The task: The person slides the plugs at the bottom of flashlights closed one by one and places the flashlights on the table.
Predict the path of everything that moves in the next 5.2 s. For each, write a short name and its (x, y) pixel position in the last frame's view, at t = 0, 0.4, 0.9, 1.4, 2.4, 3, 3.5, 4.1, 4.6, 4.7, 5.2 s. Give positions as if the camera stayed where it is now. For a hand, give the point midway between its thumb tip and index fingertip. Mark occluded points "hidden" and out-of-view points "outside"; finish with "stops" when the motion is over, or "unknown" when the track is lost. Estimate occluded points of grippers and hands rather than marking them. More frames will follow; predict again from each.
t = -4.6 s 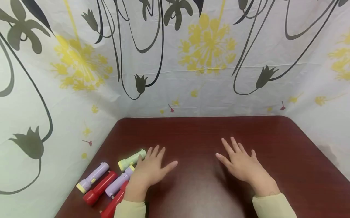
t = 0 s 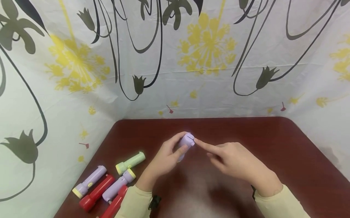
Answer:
purple flashlight with yellow rim: (184, 146) (185, 145) (187, 146) (188, 150) (171, 137) (155, 132) (154, 138) (152, 138) stops
left hand: (192, 140) (192, 142) (194, 142) (196, 143) (177, 126) (160, 124) (158, 130) (156, 131) (154, 134) stops
right hand: (206, 149) (207, 149) (207, 148) (207, 148) (209, 148) (210, 151) (211, 153) (211, 156) stops

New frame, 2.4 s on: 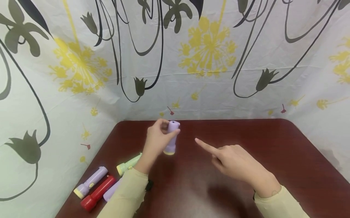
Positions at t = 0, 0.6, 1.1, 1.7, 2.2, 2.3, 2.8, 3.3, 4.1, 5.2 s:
purple flashlight with yellow rim: (172, 137) (155, 132) (154, 138) stops
light green flashlight: (130, 164) (130, 164) (130, 164) (130, 164) (130, 164) (130, 164) (130, 164) (130, 164) (135, 164) (134, 151)
left hand: (178, 127) (160, 125) (158, 132) (157, 133) (155, 135) (154, 134) (154, 134) (151, 143) (146, 163) (141, 148)
right hand: (209, 149) (210, 152) (211, 154) (211, 157) (209, 158) (210, 158) (210, 158) (210, 159) (208, 163) (209, 164)

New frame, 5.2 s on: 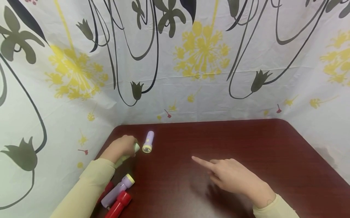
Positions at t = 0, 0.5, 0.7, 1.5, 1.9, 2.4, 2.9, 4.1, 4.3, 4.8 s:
light green flashlight: (128, 154) (129, 152) (132, 150) (156, 147) (162, 155) (172, 161) (175, 167) (182, 166) (182, 167) (186, 168)
left hand: (138, 152) (138, 145) (141, 143) (165, 139) (170, 147) (180, 150) (187, 155) (192, 164) (193, 165) (198, 167)
right hand: (205, 166) (205, 165) (204, 165) (211, 160) (211, 157) (209, 157) (204, 163) (205, 171) (205, 170) (210, 172)

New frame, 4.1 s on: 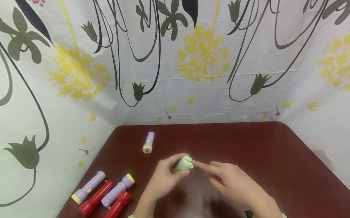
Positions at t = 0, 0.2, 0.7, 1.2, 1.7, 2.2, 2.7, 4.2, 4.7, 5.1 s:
light green flashlight: (183, 165) (183, 165) (188, 167) (189, 168) (190, 169) (192, 173) (189, 171) (161, 140) (163, 148) (163, 151)
left hand: (193, 164) (194, 165) (198, 166) (199, 167) (201, 169) (203, 173) (200, 170) (166, 130) (169, 142) (171, 144)
right hand: (206, 170) (206, 170) (211, 171) (212, 173) (212, 173) (209, 173) (207, 169) (206, 172) stops

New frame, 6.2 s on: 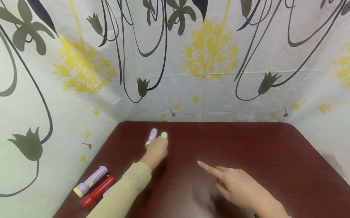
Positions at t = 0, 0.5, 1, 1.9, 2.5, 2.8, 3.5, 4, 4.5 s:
red flashlight: (122, 203) (122, 203) (122, 203) (122, 203) (122, 203) (122, 203) (138, 207) (138, 201) (160, 185)
left hand: (167, 150) (166, 145) (167, 144) (165, 145) (153, 167) (137, 186) (140, 208) (149, 192) (166, 169)
right hand: (210, 172) (211, 174) (211, 174) (211, 175) (212, 175) (211, 176) (214, 177) stops

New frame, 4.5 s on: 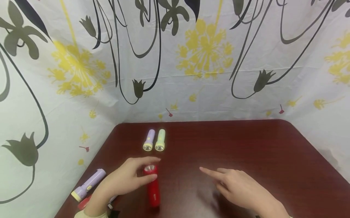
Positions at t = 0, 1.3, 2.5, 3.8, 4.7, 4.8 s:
red flashlight: (153, 185) (182, 157) (183, 159) (184, 160) stops
left hand: (162, 169) (184, 160) (187, 162) (188, 163) stops
right hand: (211, 176) (208, 164) (210, 169) (210, 171) stops

